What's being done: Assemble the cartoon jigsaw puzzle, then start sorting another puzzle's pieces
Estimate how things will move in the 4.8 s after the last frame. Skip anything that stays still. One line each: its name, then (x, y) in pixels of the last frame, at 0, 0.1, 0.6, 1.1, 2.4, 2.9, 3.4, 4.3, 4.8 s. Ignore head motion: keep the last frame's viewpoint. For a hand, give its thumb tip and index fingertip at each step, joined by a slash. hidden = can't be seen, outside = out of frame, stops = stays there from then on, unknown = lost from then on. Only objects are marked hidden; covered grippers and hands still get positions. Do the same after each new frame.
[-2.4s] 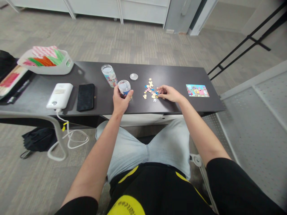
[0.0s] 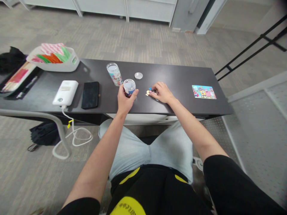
clear puzzle tube with blue cartoon label: (130, 88) (129, 88) (130, 88) (130, 88) (147, 89) (153, 90) (153, 89) (145, 85) (129, 90)
bunch of loose jigsaw pieces: (151, 92) (151, 92) (151, 92) (151, 92) (164, 83) (166, 79) (164, 80) (163, 93) (162, 95)
left hand: (138, 90)/(130, 87) (138, 90)/(130, 87) (139, 90)/(130, 87) (138, 90)/(131, 87) (149, 94)/(146, 84) (153, 94)/(152, 86) (153, 94)/(152, 85) (151, 90)/(143, 82) (137, 91)/(129, 87)
right hand: (148, 95)/(151, 91) (148, 94)/(152, 93) (150, 93)/(155, 95) (150, 93)/(156, 96) (179, 57)/(171, 76) (175, 55)/(168, 73) (173, 52)/(161, 69) (179, 54)/(166, 68) (159, 97)/(157, 94)

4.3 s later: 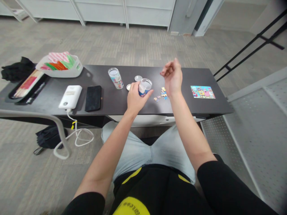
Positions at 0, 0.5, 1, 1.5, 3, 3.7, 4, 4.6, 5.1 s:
clear puzzle tube with blue cartoon label: (144, 87) (129, 92) stops
bunch of loose jigsaw pieces: (162, 94) (161, 96) (160, 96) (160, 97) (158, 98) (161, 96) (137, 83) (163, 92) (159, 93)
left hand: (150, 91)/(143, 85) (137, 93)/(129, 90) (144, 106)/(141, 100) (149, 100)/(152, 92) (149, 103)/(149, 101) (136, 90)/(134, 82) (129, 87)/(122, 78) (155, 105)/(155, 101) (154, 98)/(155, 97)
right hand: (174, 58)/(164, 70) (159, 99)/(157, 96) (157, 99)/(158, 97) (155, 102)/(155, 100) (157, 102)/(157, 101) (154, 97)/(156, 98) (132, 85)/(136, 84) (164, 97)/(166, 91) (162, 97)/(163, 95)

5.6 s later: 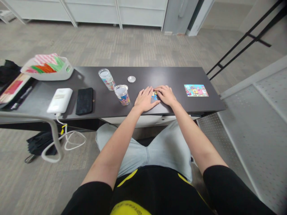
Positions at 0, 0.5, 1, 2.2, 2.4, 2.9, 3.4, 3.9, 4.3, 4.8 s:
bunch of loose jigsaw pieces: (154, 96) (153, 97) (152, 98) (154, 98) (156, 100) (156, 102) (153, 101) stops
left hand: (158, 101)/(154, 89) (154, 99)/(156, 95) (150, 101)/(151, 95) (162, 113)/(155, 93) (163, 114)/(159, 96) (157, 111)/(155, 98) (150, 115)/(150, 111) (148, 108)/(148, 108) (147, 107)/(147, 104) (148, 114)/(149, 112)
right hand: (156, 92)/(152, 91) (156, 97)/(155, 95) (156, 98)/(155, 97) (172, 93)/(169, 96) (177, 111)/(171, 120) (160, 105)/(161, 103) (158, 104)/(159, 103) (157, 107)/(157, 103) (158, 106)/(157, 103) (156, 114)/(154, 105)

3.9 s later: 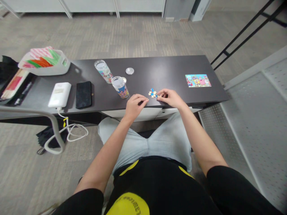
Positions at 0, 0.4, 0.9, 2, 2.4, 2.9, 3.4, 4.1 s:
bunch of loose jigsaw pieces: (153, 94) (153, 94) (152, 94) (152, 94) (152, 94) (153, 94) (153, 93) (160, 93)
left hand: (147, 100)/(147, 101) (146, 99)/(146, 96) (147, 107)/(148, 104) (104, 89)/(111, 92) (108, 91)/(113, 95) (123, 102)/(124, 107) (156, 106)/(157, 102) (157, 103)/(158, 100)
right hand: (156, 99)/(157, 96) (157, 99)/(157, 95) (156, 107)/(154, 98) (130, 82)/(130, 82) (132, 73)/(133, 77) (155, 94)/(154, 92) (155, 92)/(156, 90) (158, 95)/(157, 93)

